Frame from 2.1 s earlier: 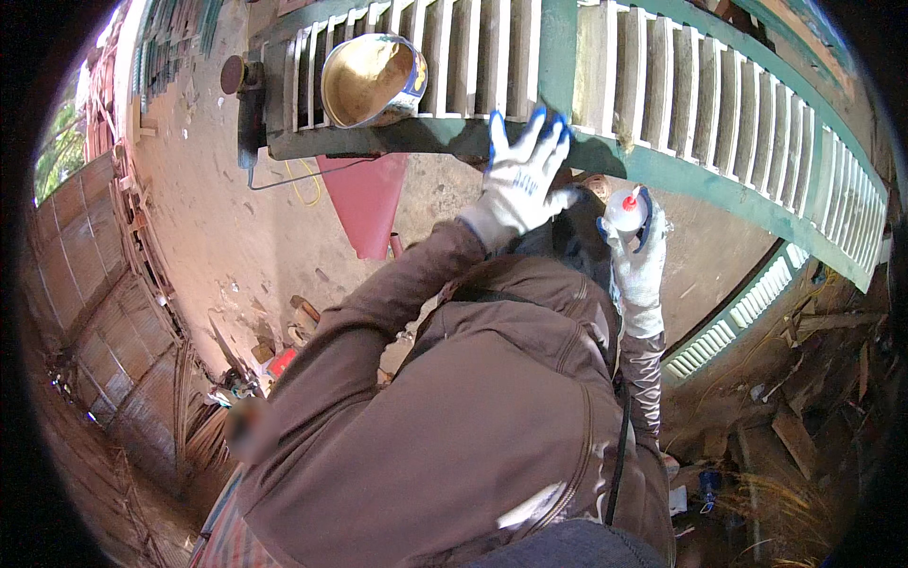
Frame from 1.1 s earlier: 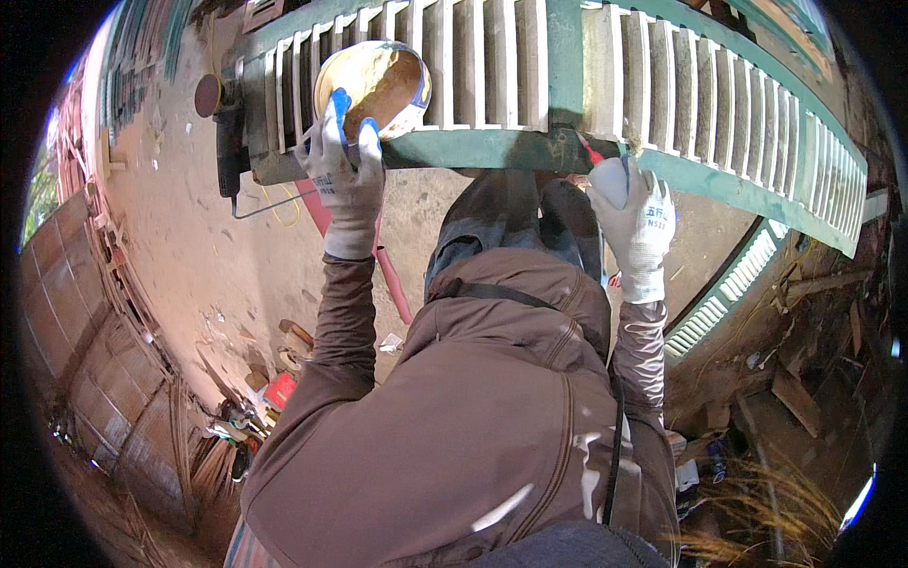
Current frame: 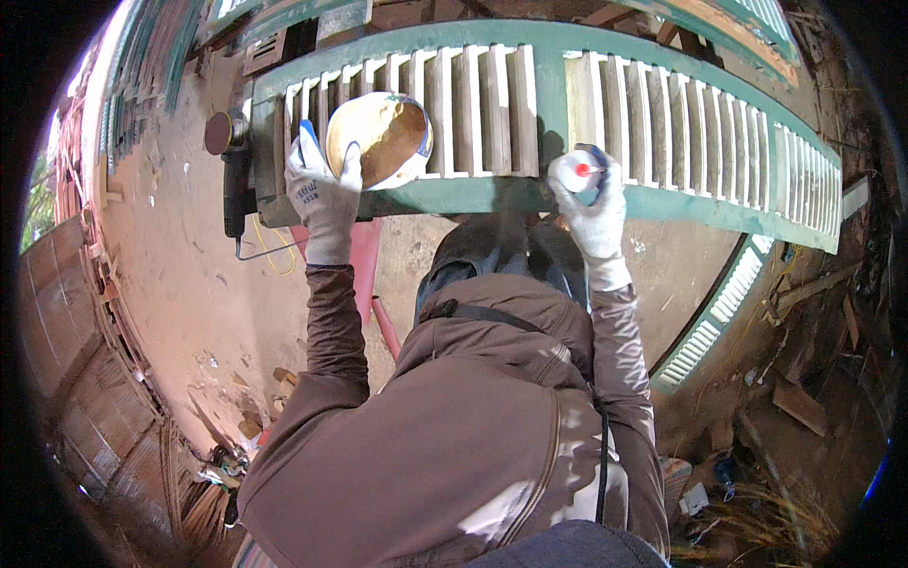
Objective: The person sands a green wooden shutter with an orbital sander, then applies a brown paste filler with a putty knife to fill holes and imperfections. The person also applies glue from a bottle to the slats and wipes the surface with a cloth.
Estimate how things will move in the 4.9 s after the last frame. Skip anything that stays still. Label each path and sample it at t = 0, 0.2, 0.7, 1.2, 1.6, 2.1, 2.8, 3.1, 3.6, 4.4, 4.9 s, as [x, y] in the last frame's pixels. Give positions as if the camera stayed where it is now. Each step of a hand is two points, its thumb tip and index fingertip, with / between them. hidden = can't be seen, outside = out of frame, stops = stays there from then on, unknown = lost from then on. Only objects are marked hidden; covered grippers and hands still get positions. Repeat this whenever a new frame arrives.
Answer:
open can of brown filler: [379, 141] [379, 141] [404, 110] [702, 139] [750, 176] [733, 179] [724, 169] stops
white glue bottle with red nozzle: [579, 173] [570, 177] [602, 243] [701, 307] [751, 328] [774, 279] [805, 265] [823, 284] [827, 292] [830, 285] [838, 288]
left hand: [352, 147]/[303, 124] [347, 153]/[316, 137] [359, 124]/[351, 101] [684, 130]/[679, 69] [736, 170]/[743, 134] [741, 168]/[736, 151] [733, 167]/[731, 151] [807, 196]/[810, 190] [831, 237]/[830, 233] [813, 267]/[822, 238] [818, 276]/[823, 244]
right hand: [555, 182]/[592, 153] [546, 188]/[579, 152] [583, 254]/[613, 221] [689, 305]/[714, 294] [740, 323]/[759, 314] [764, 278]/[781, 265] [798, 269]/[809, 251] [817, 285]/[827, 273] [823, 292]/[829, 282] [827, 285]/[833, 276] [834, 286]/[841, 281]

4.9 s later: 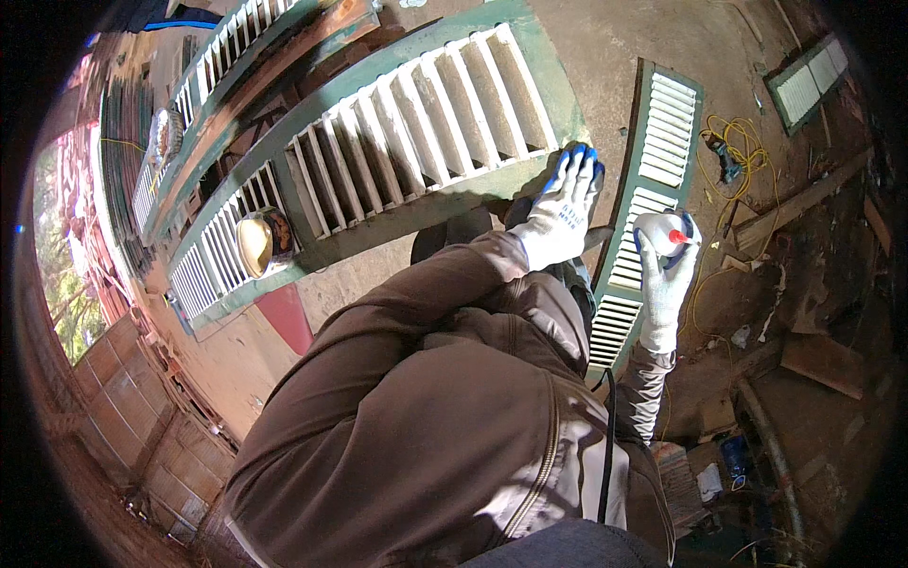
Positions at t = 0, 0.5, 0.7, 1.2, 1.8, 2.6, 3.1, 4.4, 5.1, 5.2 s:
white glue bottle with red nozzle: [664, 234] [664, 219] [659, 206] [608, 192] [624, 184] [641, 180] [637, 156] [599, 61] [585, 45] [592, 44]
left hand: [609, 225]/[596, 162] [618, 197]/[593, 137] [610, 210]/[607, 157] [509, 238]/[512, 221] [406, 198]/[401, 184] [263, 224]/[256, 229] [424, 143]/[406, 111] [587, 101]/[548, 46] [456, 159]/[427, 128] [456, 158]/[427, 128]
right hand: [640, 235]/[681, 213] [642, 219]/[684, 198] [636, 210]/[673, 194] [596, 204]/[621, 167] [612, 195]/[640, 164] [627, 184]/[657, 162] [616, 167]/[650, 139] [586, 76]/[609, 46] [579, 61]/[589, 24] [586, 60]/[599, 24]

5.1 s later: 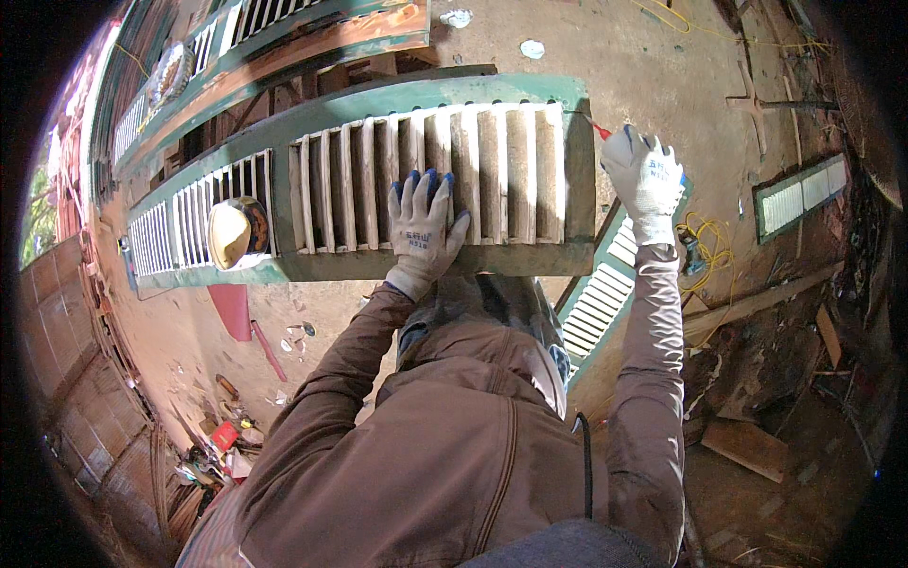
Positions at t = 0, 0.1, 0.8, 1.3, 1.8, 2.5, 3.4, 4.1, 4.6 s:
white glue bottle with red nozzle: [620, 146] [626, 147] [617, 146] [635, 108] [588, 134] [233, 225] [172, 210] [161, 218] [161, 218]
left hand: [463, 215]/[447, 176] [464, 214]/[447, 175] [468, 215]/[449, 176] [486, 246]/[461, 198] [378, 305]/[376, 300] [299, 364]/[294, 359] [233, 331]/[232, 325] [141, 281]/[131, 281] [143, 267]/[144, 261]
right hand: [608, 159]/[631, 126] [614, 159]/[639, 130] [613, 159]/[636, 129] [623, 108]/[649, 93] [588, 125]/[616, 104] [259, 216]/[262, 176] [226, 208]/[215, 198] [216, 227]/[204, 214] [174, 309]/[167, 300]

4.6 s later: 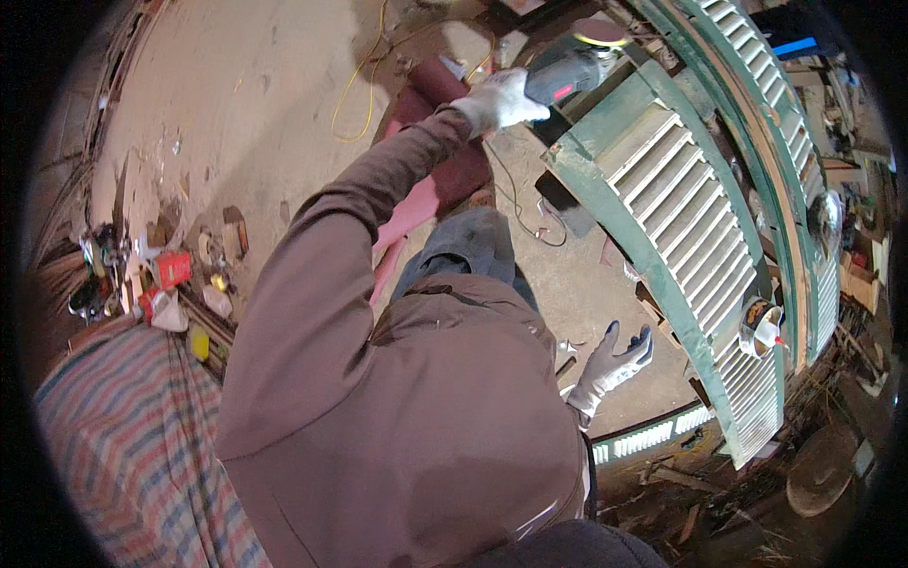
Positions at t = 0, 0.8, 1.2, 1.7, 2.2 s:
corded electric disc sander: [567, 75] [561, 397] [530, 328] [489, 275] [531, 176]
left hand: [547, 118]/[528, 92] [495, 409]/[522, 381] [445, 341]/[491, 321] [412, 308]/[459, 294] [524, 181]/[510, 208]
right hand: [619, 325]/[651, 328] [583, 415]/[607, 392] [565, 329]/[583, 356] [535, 267]/[551, 295] [530, 165]/[569, 214]

